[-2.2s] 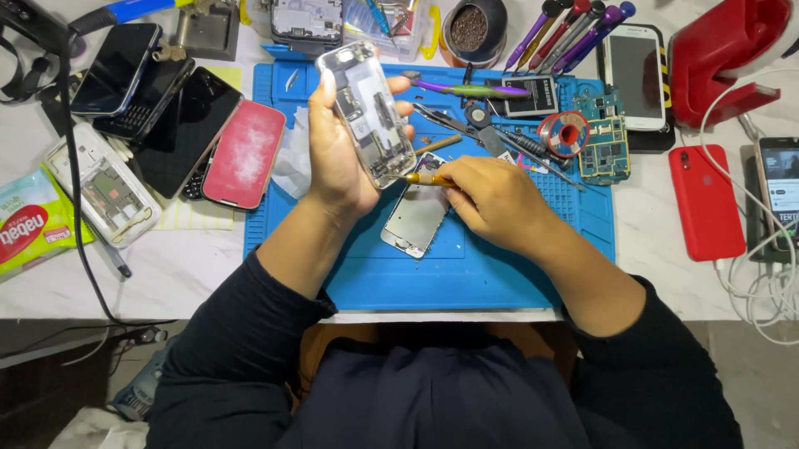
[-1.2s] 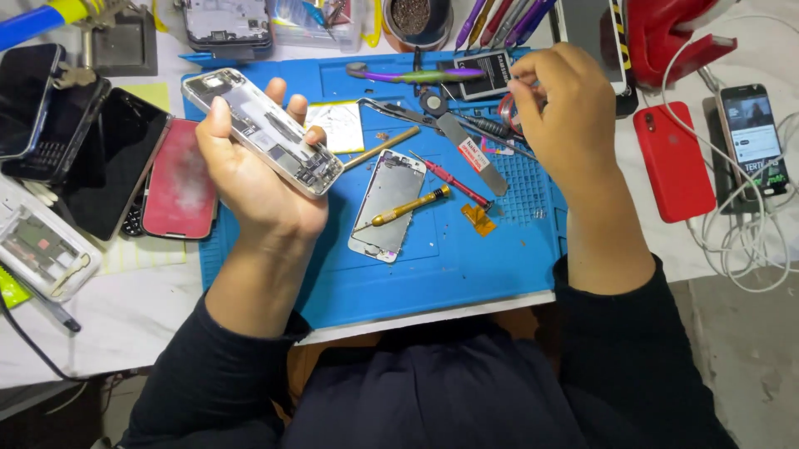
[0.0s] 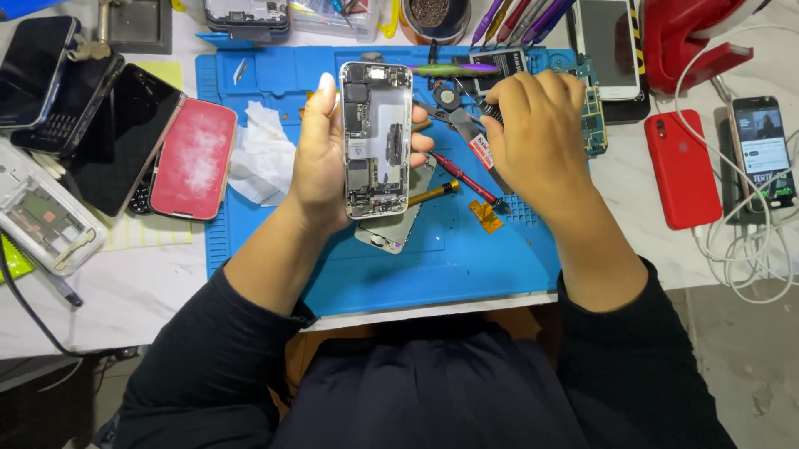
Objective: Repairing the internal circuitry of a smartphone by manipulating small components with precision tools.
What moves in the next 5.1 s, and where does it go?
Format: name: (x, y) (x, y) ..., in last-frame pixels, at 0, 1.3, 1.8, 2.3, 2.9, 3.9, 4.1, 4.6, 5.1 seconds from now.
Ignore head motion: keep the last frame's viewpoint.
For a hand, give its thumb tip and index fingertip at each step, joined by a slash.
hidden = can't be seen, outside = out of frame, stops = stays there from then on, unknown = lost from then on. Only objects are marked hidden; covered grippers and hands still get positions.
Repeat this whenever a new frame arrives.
opened white smartphone body: (376, 140) (374, 134) (381, 135) (380, 143) (382, 147) (383, 150) stops
black ribbed precision screwdriver: (494, 114) (463, 118) (465, 122) (458, 148) (457, 156) (452, 156) (458, 162) (449, 161) (457, 162)
left hand: (327, 79)/(413, 94) (352, 77)/(404, 100) (356, 76)/(419, 101) (371, 94)/(417, 108) (375, 87)/(416, 106) (393, 105)/(404, 94) (407, 115)/(413, 96) (396, 106)/(405, 100) (397, 105)/(408, 97)
right hand: (483, 120)/(493, 105) (473, 126)/(456, 101) (474, 124)/(455, 103) (446, 150)/(436, 125) (442, 153)/(431, 131) (446, 161)/(432, 143) (463, 140)/(437, 162) (443, 159)/(439, 136) (437, 170)/(459, 115)

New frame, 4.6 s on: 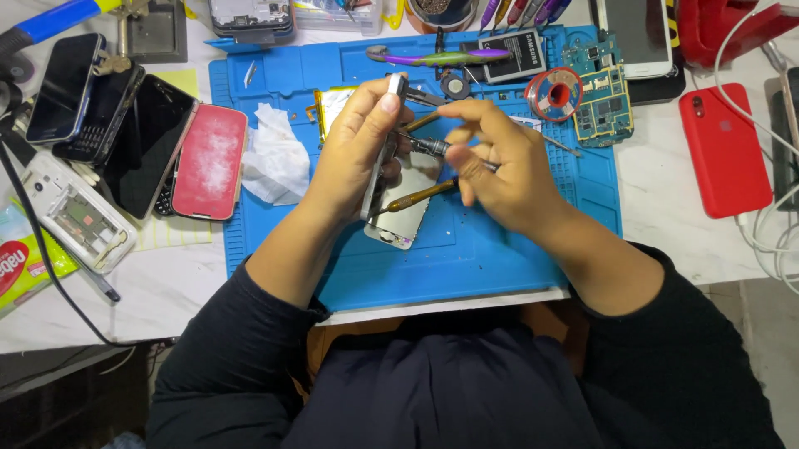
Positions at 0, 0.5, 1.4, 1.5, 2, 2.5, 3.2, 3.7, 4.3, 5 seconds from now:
opened white smartphone body: (385, 147) (388, 145) (391, 140) (391, 141) (391, 142) (381, 134) (364, 128) (384, 150) (374, 131) (387, 141)
black ribbed precision screwdriver: (447, 151) (457, 151) (460, 148) (451, 146) (458, 149) (449, 145) (458, 132) (472, 108) (470, 125) (448, 157)
left hand: (393, 96)/(406, 89) (394, 94)/(409, 85) (393, 87)/(411, 79) (393, 89)/(412, 79) (391, 86)/(410, 78) (366, 77)/(411, 105) (328, 66)/(405, 95) (381, 93)/(415, 106) (357, 72)/(403, 89) (376, 85)/(428, 107)
right hand: (443, 148)/(439, 125) (439, 160)/(461, 101) (439, 168)/(454, 92) (445, 154)/(450, 96) (439, 171)/(447, 101) (450, 142)/(438, 131) (456, 133)/(446, 120) (477, 110)/(467, 98) (461, 129)/(454, 112) (436, 161)/(431, 144)

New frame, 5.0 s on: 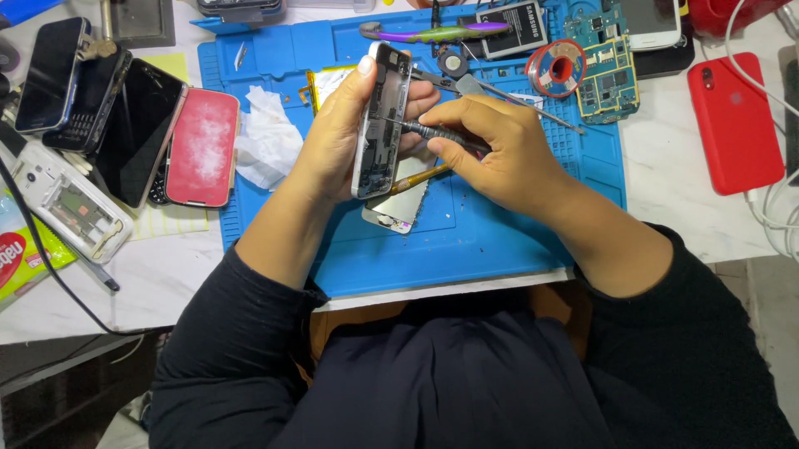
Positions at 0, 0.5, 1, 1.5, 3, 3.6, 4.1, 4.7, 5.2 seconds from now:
left hand: (367, 61)/(423, 84) (367, 63)/(425, 90) (369, 67)/(409, 80) (369, 68)/(411, 85) (373, 67)/(409, 87) (373, 62)/(399, 74) (373, 63)/(408, 75) (371, 62)/(415, 74) (374, 65)/(408, 68)

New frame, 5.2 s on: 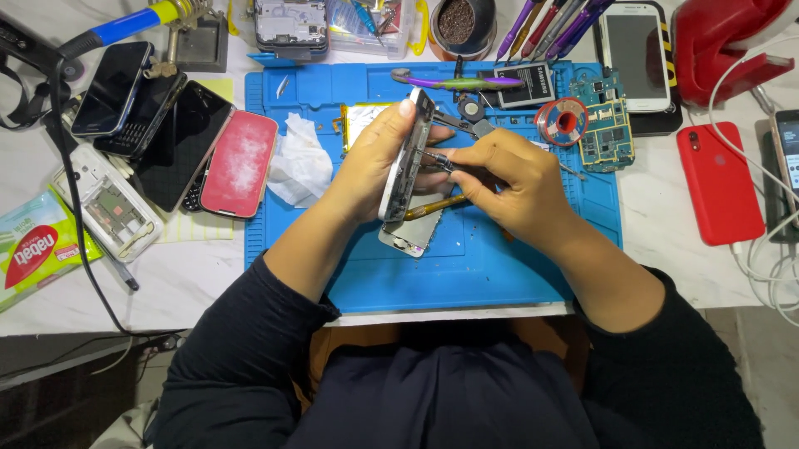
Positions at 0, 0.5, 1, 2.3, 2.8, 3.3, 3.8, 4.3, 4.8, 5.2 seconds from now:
opened white smartphone body: (407, 155) (412, 162) (415, 165) (408, 161) (407, 153) (394, 146) (390, 148) (390, 148) (405, 166) (402, 163)
black ribbed precision screwdriver: (464, 168) (466, 172) (471, 174) (460, 167) (461, 163) (473, 159) (473, 159) (489, 138) (491, 135) (484, 138)
left hand: (409, 104)/(434, 109) (434, 128)/(429, 95) (432, 122)/(438, 102) (425, 116)/(433, 98) (422, 111)/(430, 94) (388, 95)/(412, 86) (377, 95)/(427, 119) (380, 103)/(424, 108) (409, 116)/(437, 115) (404, 109)/(435, 106)
right hand: (457, 166)/(447, 155) (469, 148)/(464, 179) (482, 147)/(466, 152) (470, 163)/(464, 121) (465, 166)/(459, 131) (468, 154)/(462, 138) (469, 153)/(462, 138) (489, 137)/(483, 122) stops

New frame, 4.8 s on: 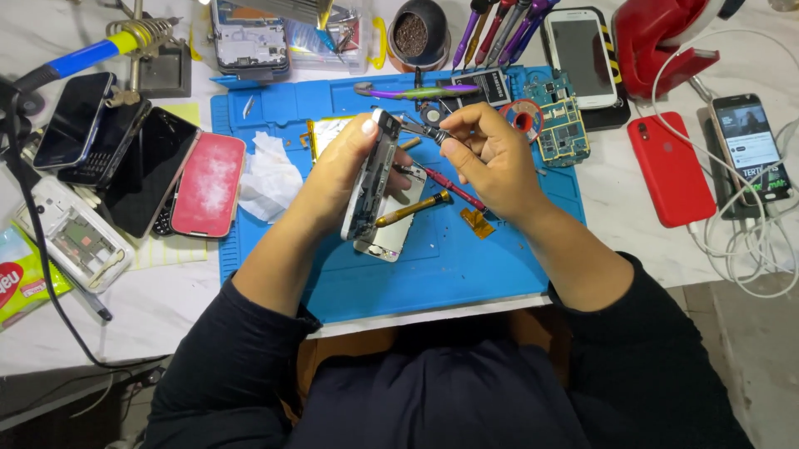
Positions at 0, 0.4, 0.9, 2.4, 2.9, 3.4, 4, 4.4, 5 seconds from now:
opened white smartphone body: (371, 175) (369, 173) (357, 159) (368, 174) (367, 166) (365, 166) (362, 169) (364, 169) (367, 179)
black ribbed precision screwdriver: (449, 140) (444, 143) (437, 161) (453, 159) (455, 152) (449, 145) (442, 149) stops
left hand: (369, 127)/(398, 124) (365, 121)/(397, 116) (334, 108)/(404, 137) (352, 111)/(399, 111) (351, 113)/(396, 110) (350, 113)/(400, 112) (356, 115)/(401, 114) (359, 118)/(402, 115) (386, 137)/(403, 142)
right hand: (448, 139)/(444, 127) (445, 143)/(441, 130) (428, 165)/(427, 150) (430, 146)/(430, 133) (437, 150)/(436, 132) (446, 146)/(439, 130) (434, 150)/(428, 133) (432, 151)/(427, 132) (438, 142)/(437, 155)

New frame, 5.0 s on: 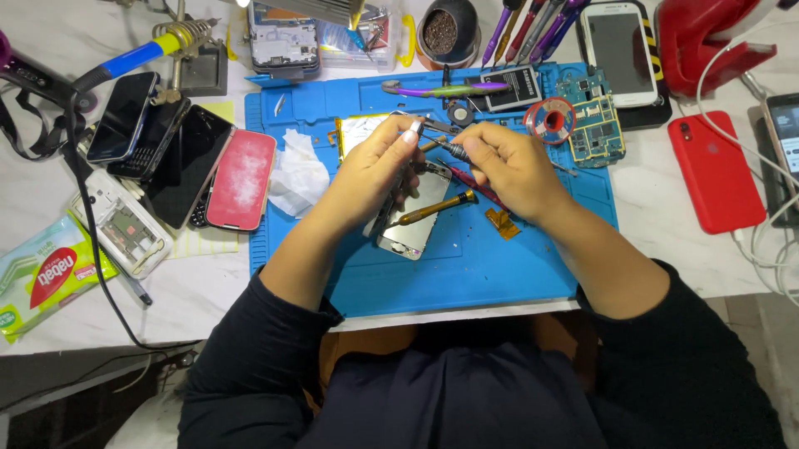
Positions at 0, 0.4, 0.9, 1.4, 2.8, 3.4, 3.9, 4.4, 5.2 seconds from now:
opened white smartphone body: (392, 178) (395, 180) (397, 177) (391, 169) (429, 202) (423, 157) (424, 160) (387, 156) (394, 159)
black ribbed precision screwdriver: (464, 152) (470, 160) (476, 152) (468, 154) (472, 166) (502, 128) (477, 152) stops
left hand: (412, 136)/(429, 141) (412, 132)/(430, 140) (413, 129)/(426, 132) (400, 124)/(421, 120) (437, 156)/(463, 165) (452, 186)/(437, 124) (451, 171)/(434, 120) (384, 111)/(418, 120) (380, 107)/(429, 126)
right hand: (465, 143)/(463, 155) (457, 154)/(459, 134) (461, 159)/(488, 99) (468, 143)/(461, 124) (458, 160)/(459, 156) (480, 131)/(481, 129) (462, 160)/(455, 139) (456, 153)/(456, 131) (460, 151)/(459, 129)

